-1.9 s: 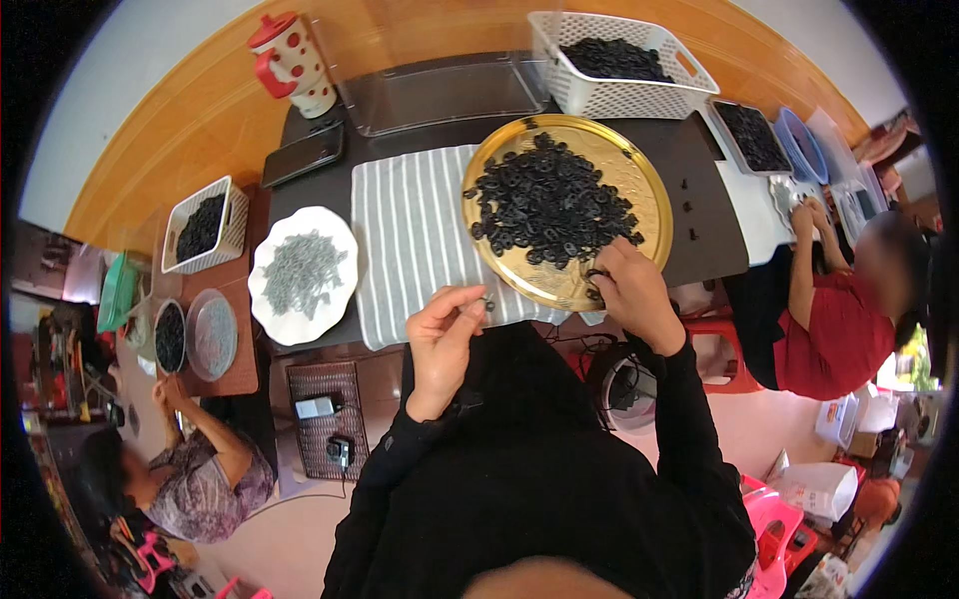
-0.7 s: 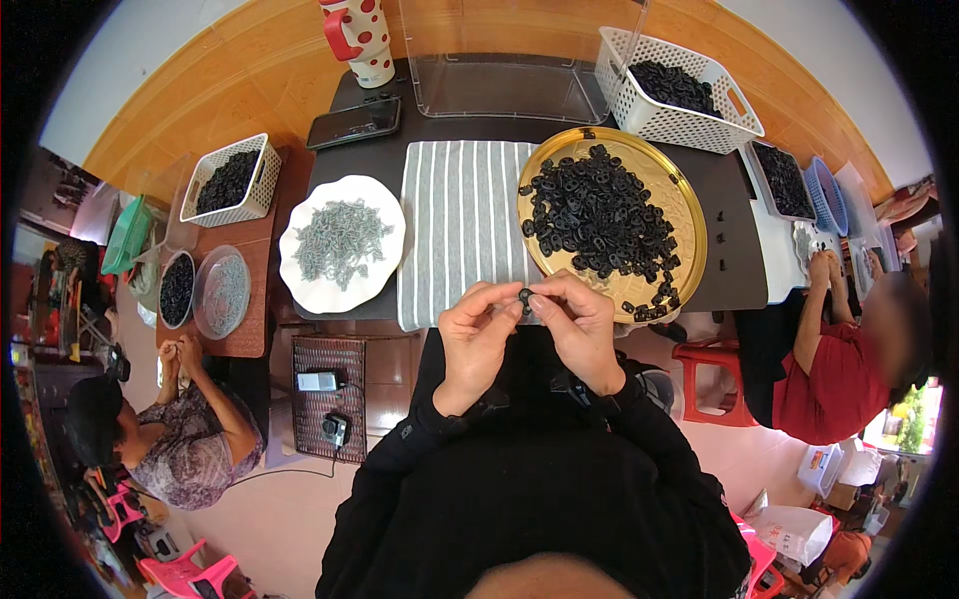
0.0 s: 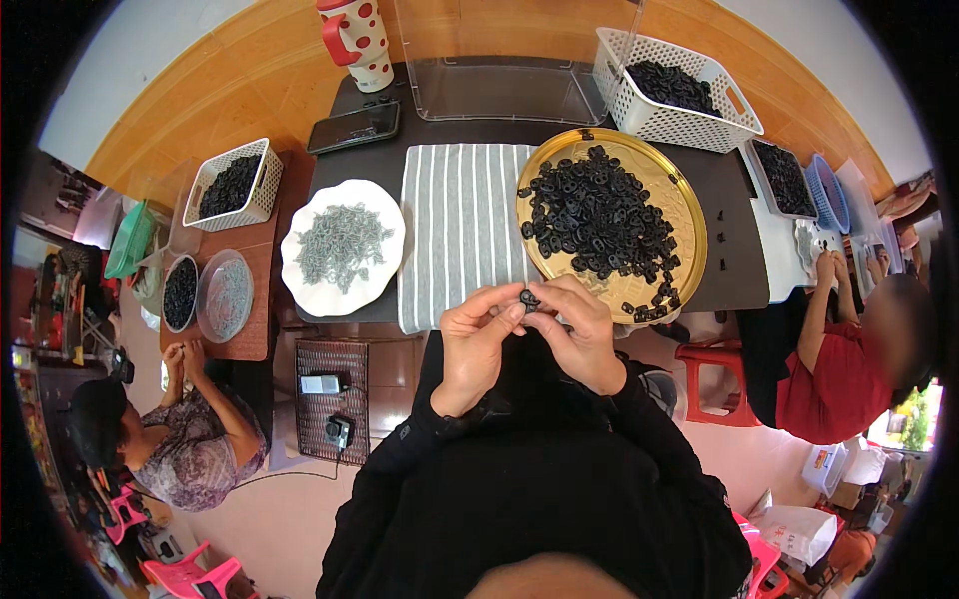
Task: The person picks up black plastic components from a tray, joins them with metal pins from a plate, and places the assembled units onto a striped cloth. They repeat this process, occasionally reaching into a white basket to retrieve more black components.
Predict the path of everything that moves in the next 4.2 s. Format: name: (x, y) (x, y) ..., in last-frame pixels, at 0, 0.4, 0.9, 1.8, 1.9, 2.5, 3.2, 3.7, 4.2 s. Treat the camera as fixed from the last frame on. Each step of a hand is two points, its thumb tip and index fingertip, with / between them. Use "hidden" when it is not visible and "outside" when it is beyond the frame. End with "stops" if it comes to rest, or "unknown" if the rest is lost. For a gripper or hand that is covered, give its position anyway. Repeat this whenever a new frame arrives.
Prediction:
black plastic oval buckle: (529, 299) (534, 306) (539, 319) hidden hidden hidden hidden hidden hidden
black plastic oval buckle: hidden hidden hidden hidden hidden (608, 303) (503, 294) (502, 289) (501, 284)
left hand: (519, 309)/(520, 283) (526, 318)/(529, 293) (532, 327)/(534, 307) (527, 312)/(534, 296) (532, 313)/(539, 297) (570, 323)/(578, 301) (497, 294)/(502, 282) (534, 306)/(537, 287) (542, 314)/(547, 303)
right hand: (533, 313)/(530, 285) (538, 318)/(537, 291) (547, 324)/(545, 304) (665, 221)/(662, 204) (661, 220)/(656, 202) (613, 302)/(610, 291) (634, 309)/(632, 300) (619, 303)/(624, 302) (586, 287)/(583, 280)

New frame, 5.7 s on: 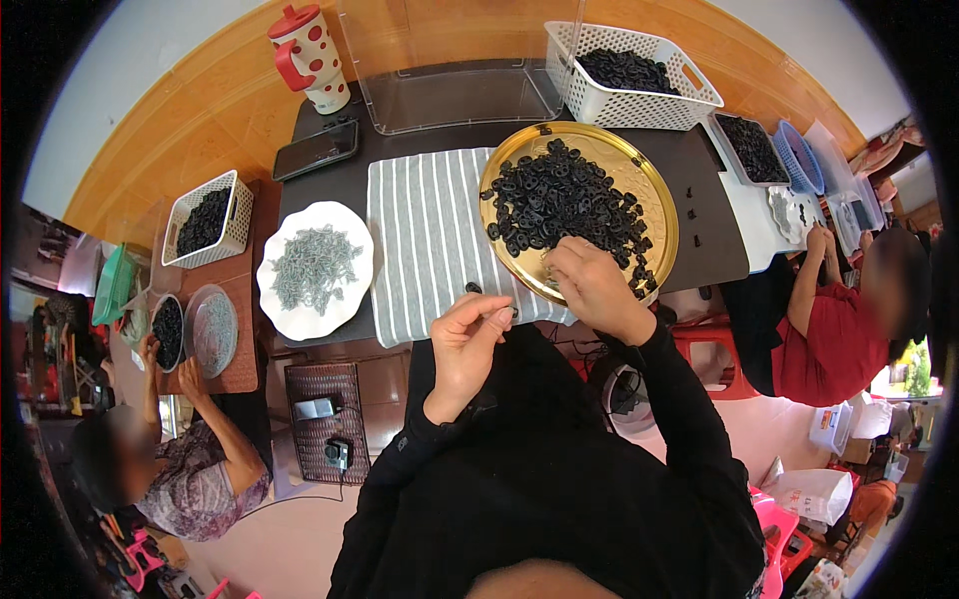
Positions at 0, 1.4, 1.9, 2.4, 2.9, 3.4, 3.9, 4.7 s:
black plastic oval buckle: (474, 288) (474, 288) (474, 288) (474, 288) (474, 288) (472, 290) (479, 294) (492, 301)
small black insert with metal pin: (512, 311) (522, 318) (519, 319) (521, 315) (511, 319) (455, 320) (457, 316) (477, 319)
left hand: (509, 313)/(513, 299) (512, 320)/(522, 304) (511, 319)/(519, 306) (512, 319)/(520, 304) (507, 324)/(510, 307) (448, 323)/(447, 300) (451, 320)/(449, 298) (478, 323)/(478, 301)
right hand: (558, 271)/(554, 267) (536, 311)/(527, 300) (533, 313)/(526, 307) (532, 308)/(529, 300) (518, 313)/(516, 308) (492, 301)/(482, 285) (490, 301)/(470, 281) (500, 295)/(503, 295)

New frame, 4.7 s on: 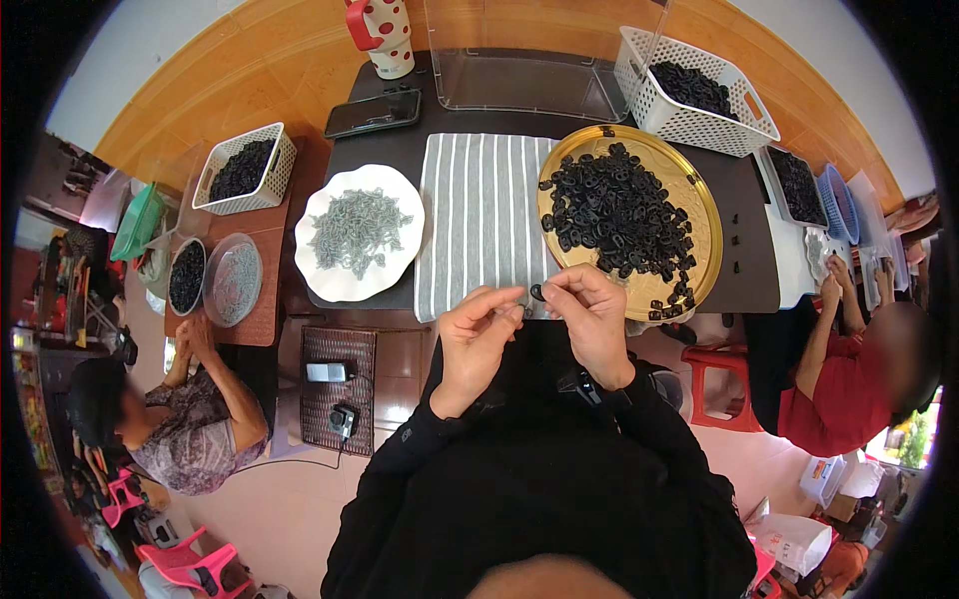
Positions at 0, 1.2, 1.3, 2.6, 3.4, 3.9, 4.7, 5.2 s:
black plastic oval buckle: (538, 292) (525, 298) (525, 299) (540, 313) hidden hidden hidden hidden
black plastic oval buckle: hidden hidden hidden hidden hidden hidden (568, 308) (529, 280)
left hand: (520, 311)/(524, 290) (517, 310)/(521, 287) (517, 310)/(521, 287) (533, 325)/(536, 303) (519, 314)/(525, 302) (543, 316)/(549, 305) (556, 311)/(561, 296) (519, 279)/(528, 270)
right hand: (547, 287)/(549, 288) (535, 297)/(533, 295) (534, 298)/(532, 296) (547, 320)/(550, 306) (688, 191)/(685, 181) (682, 221)/(681, 216) (589, 309)/(592, 300) (611, 290)/(607, 280)

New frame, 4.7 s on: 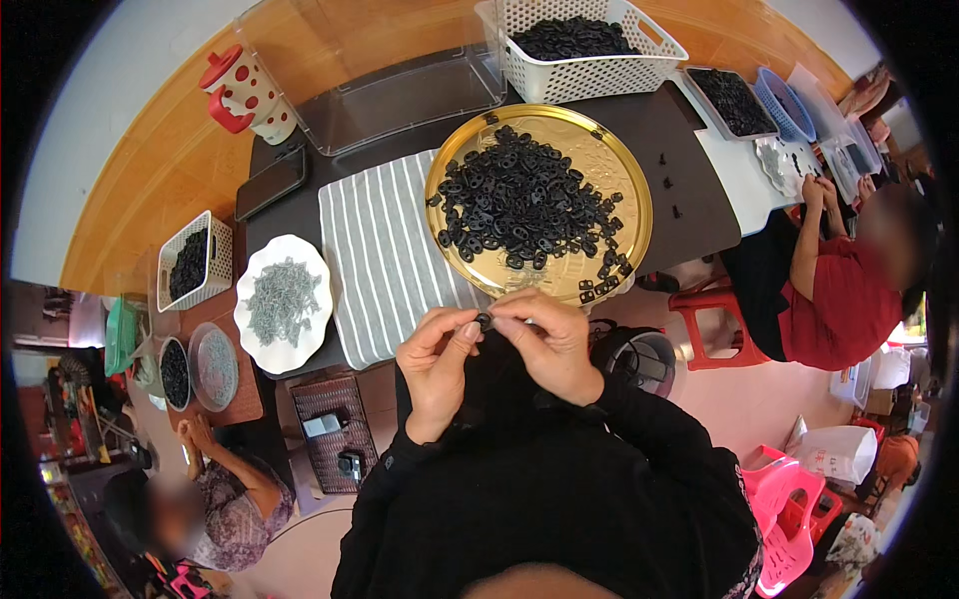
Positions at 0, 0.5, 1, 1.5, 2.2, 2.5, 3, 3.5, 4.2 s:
black plastic oval buckle: (484, 320) (446, 301) (441, 298) (440, 299) (439, 299) (439, 299) (439, 299) (439, 299) hidden
left hand: (473, 327)/(473, 311) (435, 303)/(441, 292) (435, 307)/(434, 291) (473, 273)/(473, 262) (545, 260)/(556, 244) (548, 259)/(559, 246) (550, 260)/(552, 252) (550, 260)/(555, 254) (498, 307)/(504, 289)
right hand: (505, 315)/(503, 307) (530, 285)/(521, 278) (536, 276)/(525, 270) (584, 267)/(583, 264) (606, 266)/(607, 261) (606, 269)/(606, 264) (605, 271)/(605, 265) (606, 272)/(605, 267) (522, 301)/(522, 292)

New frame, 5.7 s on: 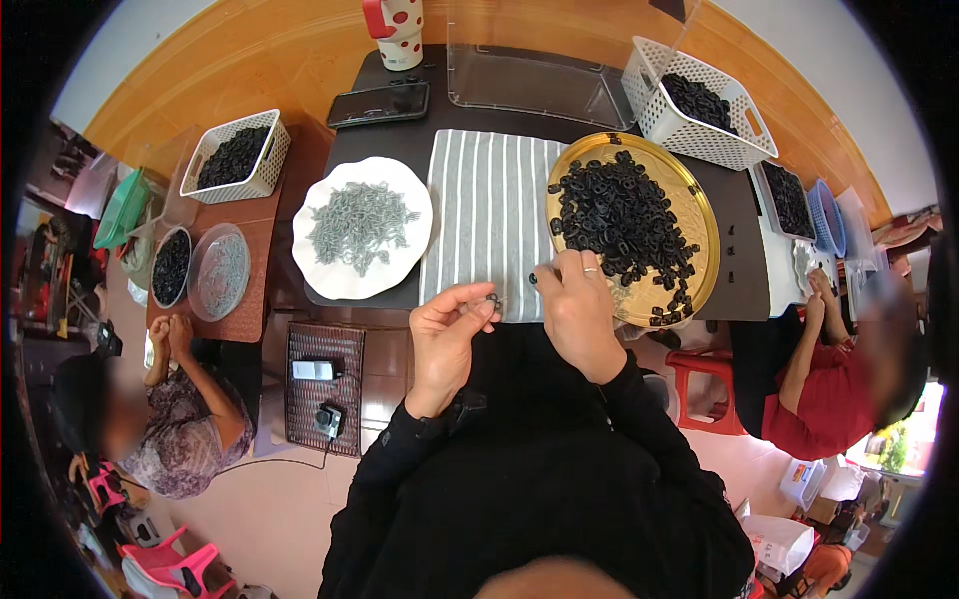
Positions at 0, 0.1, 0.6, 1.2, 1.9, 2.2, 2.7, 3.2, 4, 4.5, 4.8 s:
black plastic oval buckle: (533, 279) (530, 284) (534, 291) (540, 298) (529, 303) (532, 304) (535, 308) (540, 316) stops
small black insert with metal pin: (494, 299) (494, 300) (490, 300) (517, 306) hidden hidden hidden hidden hidden hidden hidden
left hand: (487, 306)/(490, 284) (487, 305)/(491, 285) (484, 304)/(486, 284) (511, 313)/(517, 293) (518, 313)/(520, 293) (525, 316)/(524, 291) (525, 322)/(525, 291) (531, 331)/(532, 299) stops
right hand: (551, 293)/(546, 278) (549, 297)/(543, 286) (537, 299)/(524, 289) (548, 299)/(538, 286) (539, 305)/(535, 296) (544, 305)/(538, 294) (538, 324)/(541, 291) (542, 328)/(545, 298) stops

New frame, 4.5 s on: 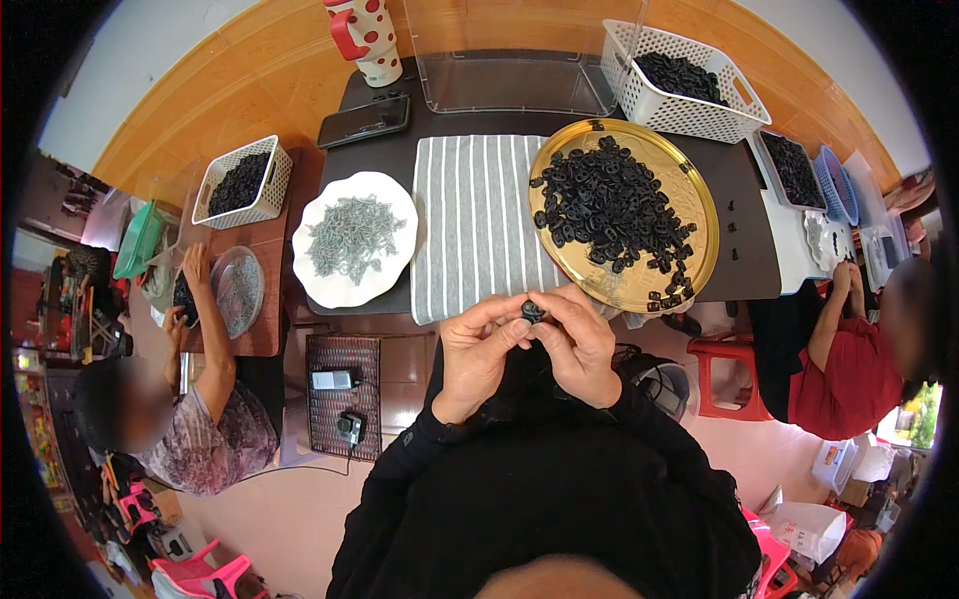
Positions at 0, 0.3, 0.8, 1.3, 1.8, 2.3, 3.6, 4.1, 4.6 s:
black plastic oval buckle: hidden hidden hidden hidden hidden hidden (596, 243) (527, 265) hidden
left hand: (522, 325)/(521, 296) (518, 324)/(519, 294) (504, 287)/(506, 277) (500, 296)/(501, 287) (499, 293)/(504, 284) (492, 290)/(491, 269) (534, 292)/(538, 274) (518, 264)/(525, 258) (484, 259)/(497, 248)
right hand: (536, 322)/(534, 292) (533, 321)/(531, 292) (529, 297)/(516, 277) (522, 303)/(513, 286) (522, 304)/(513, 288) (665, 188)/(659, 179) (604, 252)/(607, 243) (634, 281)/(642, 272) (743, 267)/(747, 263)

